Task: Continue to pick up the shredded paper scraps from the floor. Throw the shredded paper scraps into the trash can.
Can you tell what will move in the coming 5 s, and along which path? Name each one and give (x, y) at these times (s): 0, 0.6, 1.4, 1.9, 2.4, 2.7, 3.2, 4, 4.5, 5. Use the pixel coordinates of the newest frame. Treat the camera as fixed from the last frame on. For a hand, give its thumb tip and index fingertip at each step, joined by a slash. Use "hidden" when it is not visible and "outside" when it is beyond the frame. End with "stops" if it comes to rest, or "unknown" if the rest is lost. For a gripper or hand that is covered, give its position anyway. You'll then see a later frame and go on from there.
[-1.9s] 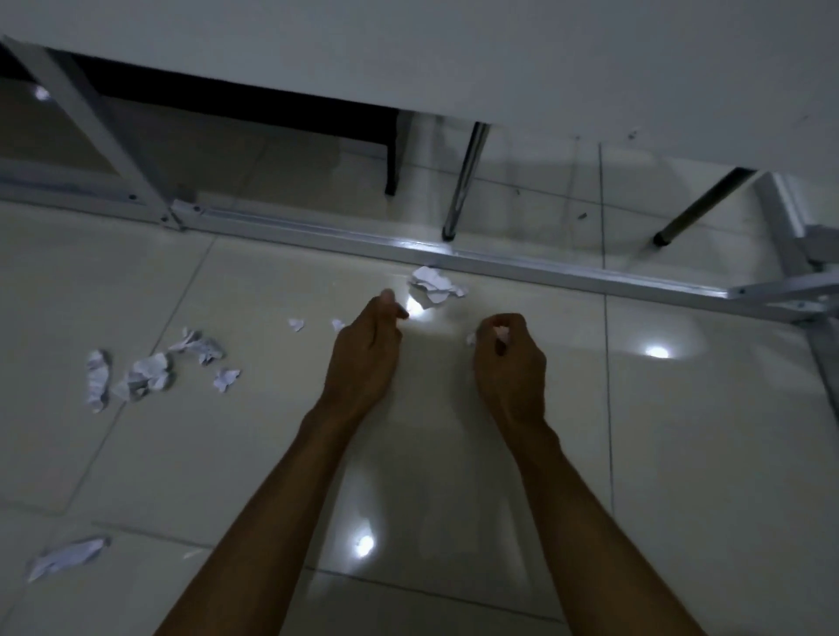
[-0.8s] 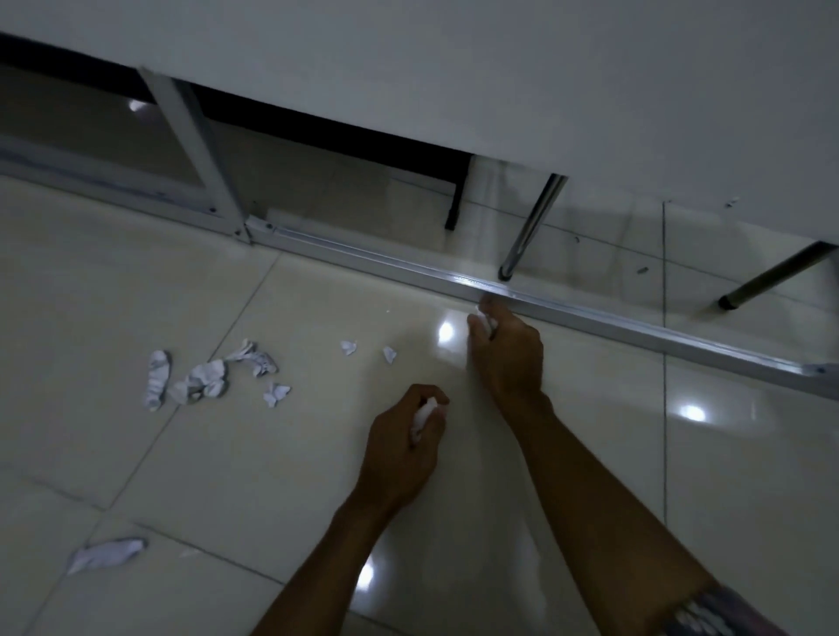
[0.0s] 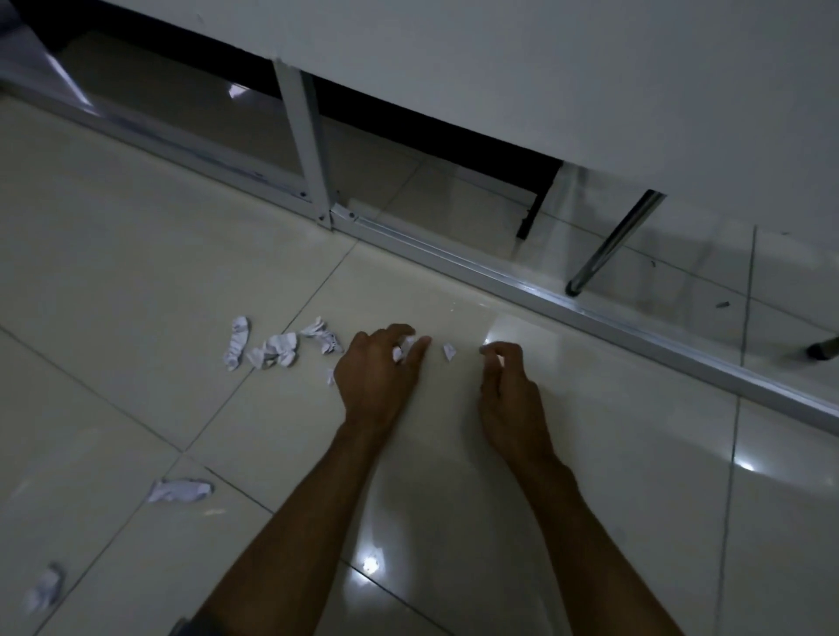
crumpled white paper scrap: (397, 354) (403, 402) outside hidden hidden hidden hidden hidden hidden hidden
crumpled white paper scrap: (46, 587) (46, 587) (46, 587) (46, 587) (46, 587) (46, 587) (46, 587) (46, 587) (46, 587) (34, 616)
left hand: (421, 336)/(408, 333) (424, 381)/(403, 406) outside unknown
right hand: (487, 360)/(485, 350) (464, 385)/(473, 403) outside unknown

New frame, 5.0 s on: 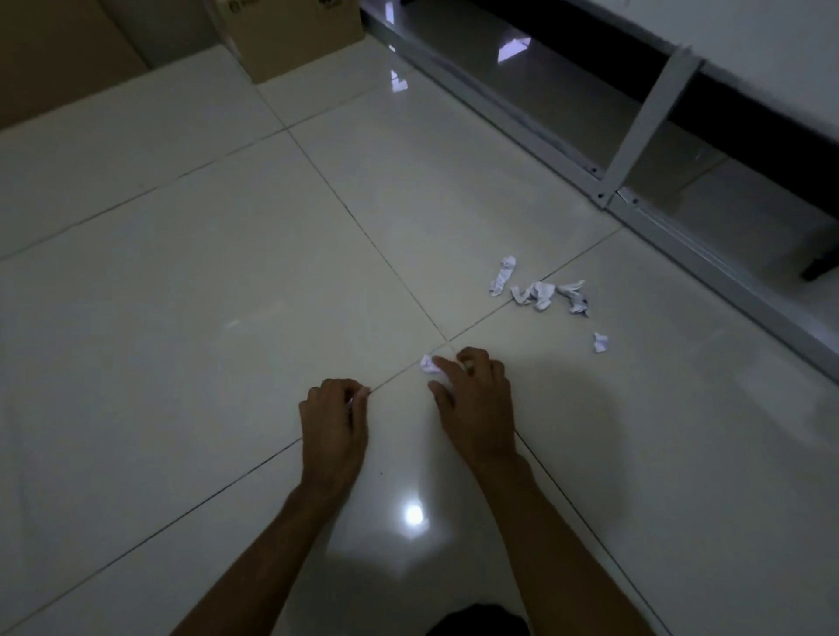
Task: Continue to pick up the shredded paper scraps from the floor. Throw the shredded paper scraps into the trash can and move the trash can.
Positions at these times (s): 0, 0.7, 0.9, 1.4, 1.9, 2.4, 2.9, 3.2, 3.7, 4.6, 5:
twisted printed paper scrap: (574, 296) (574, 296) (574, 296) (574, 296) (574, 296) (585, 298) (589, 328) (673, 397) outside hidden hidden
large crumpled paper scrap: (535, 294) (535, 294) (539, 297) (514, 315) hidden hidden hidden hidden hidden hidden hidden
long crumpled paper strip: (502, 275) (502, 275) (502, 275) (502, 275) (502, 275) (497, 275) (507, 307) (574, 360) outside hidden hidden
folded white paper strip: (435, 365) (612, 381) (633, 355) (640, 361) (637, 367) hidden hidden hidden hidden hidden hidden
left hand: (358, 393)/(359, 394) (542, 285)/(531, 267) (539, 290)/(531, 284) (526, 295)/(519, 315) (584, 262)/(573, 244) (508, 283)/(497, 276) (495, 298)/(508, 311) (586, 328)/(591, 368) outside unknown
right hand: (435, 382)/(437, 361) (624, 375)/(604, 367) (613, 331)/(617, 336) (641, 348)/(624, 360) (641, 348)/(619, 361) (575, 282)/(596, 271) (587, 321)/(590, 336) (663, 379)/(644, 385) outside unknown

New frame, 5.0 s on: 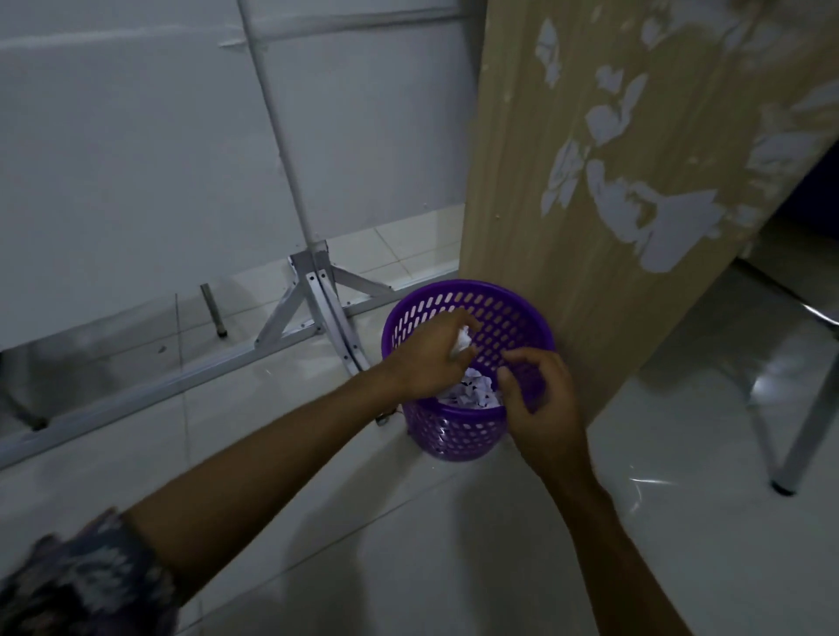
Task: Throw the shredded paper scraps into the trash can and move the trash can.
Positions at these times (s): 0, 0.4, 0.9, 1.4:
purple plastic trash can: (467, 366) (467, 365) (458, 363) (430, 315)
left hand: (474, 349)/(476, 327) (454, 357)/(432, 318) (441, 385)/(404, 346) (373, 454)/(338, 430)
right hand: (502, 372)/(509, 359) (526, 392)/(544, 386) (513, 389)/(507, 400) (467, 320)/(460, 331)

